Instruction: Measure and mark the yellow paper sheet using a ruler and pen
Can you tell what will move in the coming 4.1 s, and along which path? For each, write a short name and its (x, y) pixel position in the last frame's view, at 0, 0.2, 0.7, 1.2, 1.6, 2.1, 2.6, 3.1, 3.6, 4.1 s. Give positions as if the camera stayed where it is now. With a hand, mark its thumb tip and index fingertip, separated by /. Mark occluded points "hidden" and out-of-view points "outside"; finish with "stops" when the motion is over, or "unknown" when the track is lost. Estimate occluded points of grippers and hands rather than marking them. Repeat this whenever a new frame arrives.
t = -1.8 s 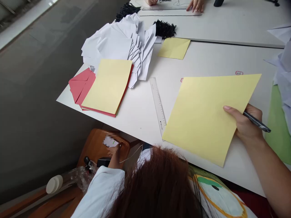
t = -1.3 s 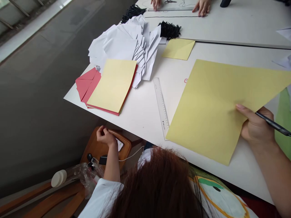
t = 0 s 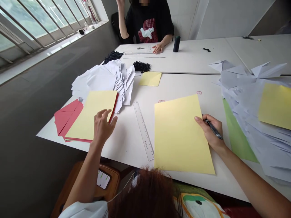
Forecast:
yellow paper sheet: (181, 133) (181, 132) (180, 129) (180, 131) (168, 136) (171, 138) (168, 134) (171, 145) (170, 148) (168, 145)
black and silver pen: (213, 128) (213, 127) (214, 125) (207, 121) (186, 137) (195, 135) (210, 128) (215, 126) (202, 125) (198, 129)
clear plastic ruler: (143, 130) (143, 130) (143, 130) (143, 130) (139, 139) (146, 113) (185, 123) (186, 119) (184, 120) (185, 117)
left hand: (117, 117)/(113, 111) (113, 119)/(106, 113) (157, 109)/(152, 101) (142, 162)/(152, 150) (142, 168)/(151, 161) (149, 127)/(160, 125) (187, 150)/(202, 148) (170, 167)/(178, 149) (172, 166)/(174, 154) (170, 154)/(174, 144)
right hand: (196, 118)/(203, 126) (196, 118)/(205, 125) (199, 116)/(206, 123) (196, 118)/(200, 110) (181, 132)/(177, 129) (185, 128)/(182, 126) (190, 127)/(187, 120) (202, 124)/(199, 124) (193, 122)/(191, 119) (191, 123)/(186, 122)

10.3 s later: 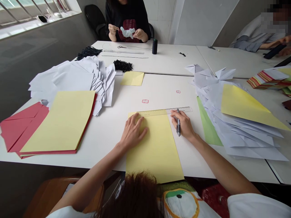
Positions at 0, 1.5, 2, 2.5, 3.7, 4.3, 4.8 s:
black and silver pen: (179, 123) (184, 121) (166, 95) (141, 98) stops
right hand: (173, 118)/(169, 116) (175, 115)/(173, 112) (153, 97)/(153, 96) (136, 106)/(140, 106) stops

